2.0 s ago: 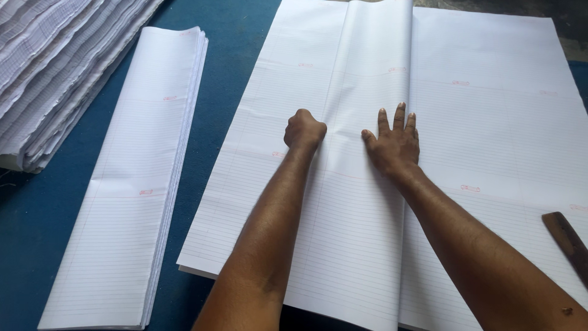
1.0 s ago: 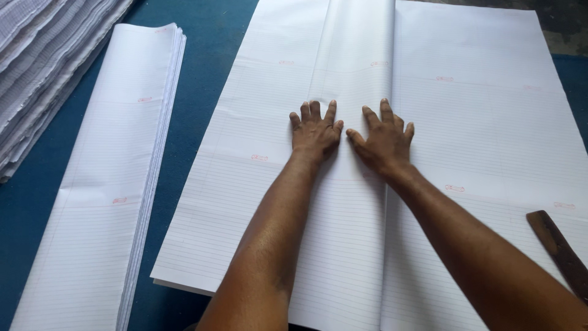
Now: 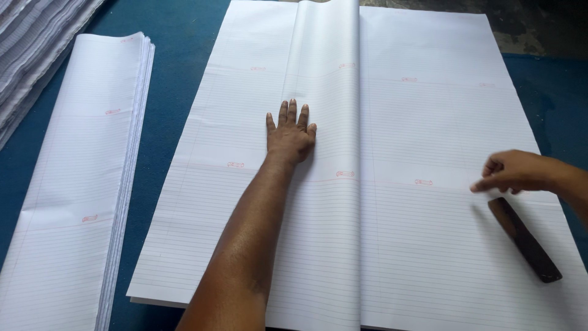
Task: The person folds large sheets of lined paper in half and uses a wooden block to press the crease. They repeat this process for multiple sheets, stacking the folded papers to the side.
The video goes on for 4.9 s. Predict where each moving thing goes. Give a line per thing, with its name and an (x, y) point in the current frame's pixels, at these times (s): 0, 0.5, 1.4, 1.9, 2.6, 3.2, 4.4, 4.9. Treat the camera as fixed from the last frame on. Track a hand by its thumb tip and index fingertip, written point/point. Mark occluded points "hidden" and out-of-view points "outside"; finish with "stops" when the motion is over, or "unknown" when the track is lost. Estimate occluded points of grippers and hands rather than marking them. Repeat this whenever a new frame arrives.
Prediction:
dark wooden block: (524, 240) (524, 240) (348, 106) (351, 124) (354, 124) (354, 90) (348, 32) (346, 17)
folded bundle of lined paper: (319, 138) (321, 140) (323, 140) (326, 141) (324, 142) (325, 144) (329, 139) (330, 135)
left hand: (313, 125)/(306, 106) (313, 125)/(305, 107) (318, 121)/(306, 104) (321, 115)/(309, 103) (321, 117)/(314, 95) stops
right hand: (471, 189)/(491, 180) (511, 232)/(524, 223) (353, 127)/(339, 105) (354, 140)/(345, 124) (354, 147)/(347, 127) (354, 114)/(350, 96) (355, 62)/(351, 46) (354, 47)/(353, 32)

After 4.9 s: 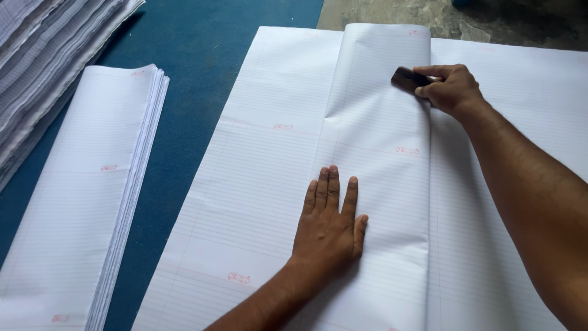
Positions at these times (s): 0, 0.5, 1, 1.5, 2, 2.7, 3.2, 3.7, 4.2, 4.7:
dark wooden block: (423, 85) (428, 58) (435, 46) (430, 65) (427, 88) (421, 127) (422, 156) (417, 193) (419, 234) (416, 273)
folded bundle of lined paper: (372, 241) (371, 231) (370, 229) (367, 238) (369, 239) (359, 241) (359, 234) (357, 229) (358, 226) (357, 224)
left hand: (363, 216)/(349, 178) (362, 217)/(347, 177) (361, 217)/(346, 177) (359, 219)/(345, 179) (363, 214)/(347, 176) (355, 212)/(342, 174) (357, 209)/(344, 170) stops
right hand: (415, 94)/(416, 71) (421, 67)/(423, 46) (427, 58)/(432, 35) (421, 73)/(425, 51) (419, 98)/(420, 75) (411, 139)/(410, 113) (410, 167)/(410, 140) (406, 204)/(404, 175) (405, 245)/(400, 215) (405, 284)/(397, 251)

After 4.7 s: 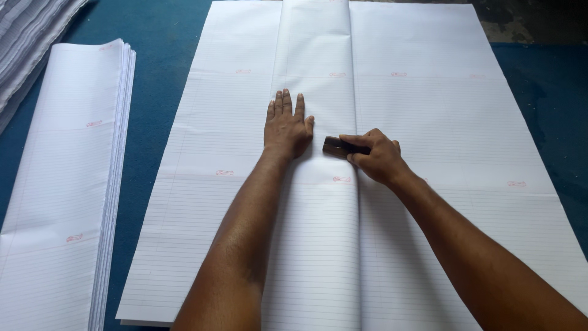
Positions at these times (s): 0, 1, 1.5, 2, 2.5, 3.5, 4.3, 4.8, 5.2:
dark wooden block: (356, 151) (356, 163) (357, 162) (359, 174) (357, 202) (357, 224) (355, 249) (354, 288) (354, 316)
left hand: (310, 117)/(299, 94) (321, 155)/(300, 128) (315, 170)/(297, 140) (315, 167)/(298, 138) (314, 167)/(298, 138) (310, 193)/(291, 159) (301, 199)/(285, 165) stops
right hand: (349, 159)/(342, 140) (348, 172)/(344, 153) (349, 171)/(346, 151) (350, 182)/(346, 161) (350, 211)/(343, 191) (349, 233)/(341, 212) (348, 258)/(339, 236) (350, 301)/(339, 273) (350, 327)/(335, 301)

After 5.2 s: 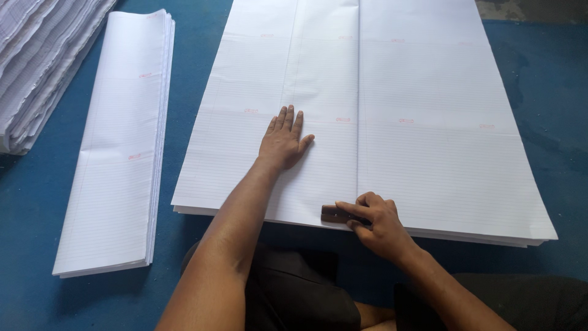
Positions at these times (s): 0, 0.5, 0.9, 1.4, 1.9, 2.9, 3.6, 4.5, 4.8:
dark wooden block: (353, 216) (353, 226) (376, 182) (498, 150) (542, 181) hidden hidden hidden hidden
folded bundle of lined paper: (321, 89) (321, 88) (322, 87) (320, 91) (320, 92) (314, 90) (265, 86) (252, 86) (245, 89)
left hand: (312, 136)/(301, 112) (312, 137)/(301, 113) (311, 138)/(298, 115) (351, 150)/(325, 126) (354, 141)/(336, 120) (334, 91)/(334, 93) (257, 42)/(257, 53) (228, 100)/(219, 99) (221, 95)/(207, 89)
right hand: (349, 224)/(338, 206) (351, 233)/(335, 217) (373, 193)/(365, 175) (490, 142)/(494, 131) (548, 174)/(546, 167) (458, 115)/(450, 118) (291, 116)/(285, 134) (277, 123)/(288, 125) (266, 123)/(275, 115)

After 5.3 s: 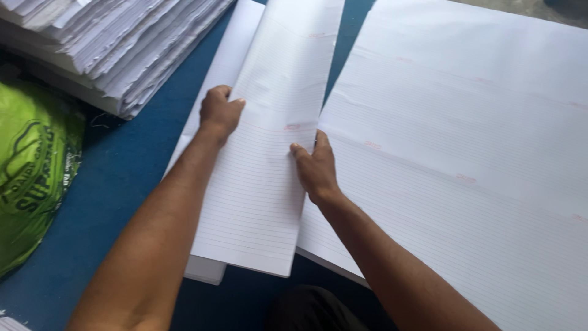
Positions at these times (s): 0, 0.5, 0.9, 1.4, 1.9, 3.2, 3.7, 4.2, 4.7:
folded bundle of lined paper: (273, 109) (226, 129) (226, 137) (229, 141) (230, 139) (220, 136) stops
left hand: (244, 99)/(230, 87) (187, 122)/(183, 118) (190, 134)/(184, 128) (190, 139)/(179, 132) (189, 143)/(186, 154) (369, 157)/(377, 154) (483, 218)/(489, 213) (568, 286)/(574, 279) outside
right hand: (293, 146)/(304, 135) (230, 163)/(249, 151) (227, 174)/(245, 165) (227, 180)/(253, 175) (206, 185)/(252, 185) (410, 181)/(401, 181) (535, 239)/(520, 238) outside outside

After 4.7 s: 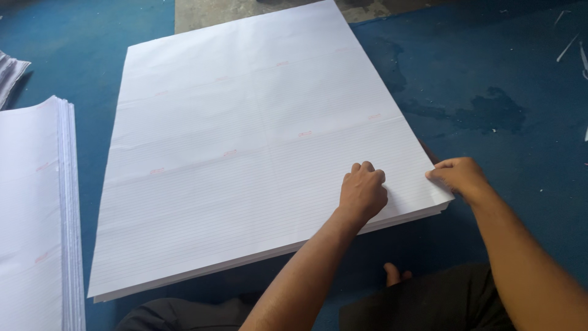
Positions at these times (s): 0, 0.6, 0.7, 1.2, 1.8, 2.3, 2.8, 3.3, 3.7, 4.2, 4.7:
left hand: (376, 188)/(380, 184) (441, 216)/(430, 192) (438, 208)/(425, 189) (425, 189)/(415, 190) (419, 171)/(417, 179) (414, 171)/(413, 173) (415, 166)/(414, 176) (396, 150)/(399, 160) (383, 140)/(386, 147) (357, 130)/(366, 132) (345, 113)/(355, 117)
right hand: (428, 175)/(434, 171) (440, 152)/(431, 170) (442, 151)/(430, 170) (452, 141)/(429, 164) (444, 140)/(422, 163) (441, 144)/(430, 165) (431, 150)/(427, 175) (441, 188)/(443, 203) (422, 178)/(431, 193) (397, 201)/(413, 209) (417, 205)/(436, 212)

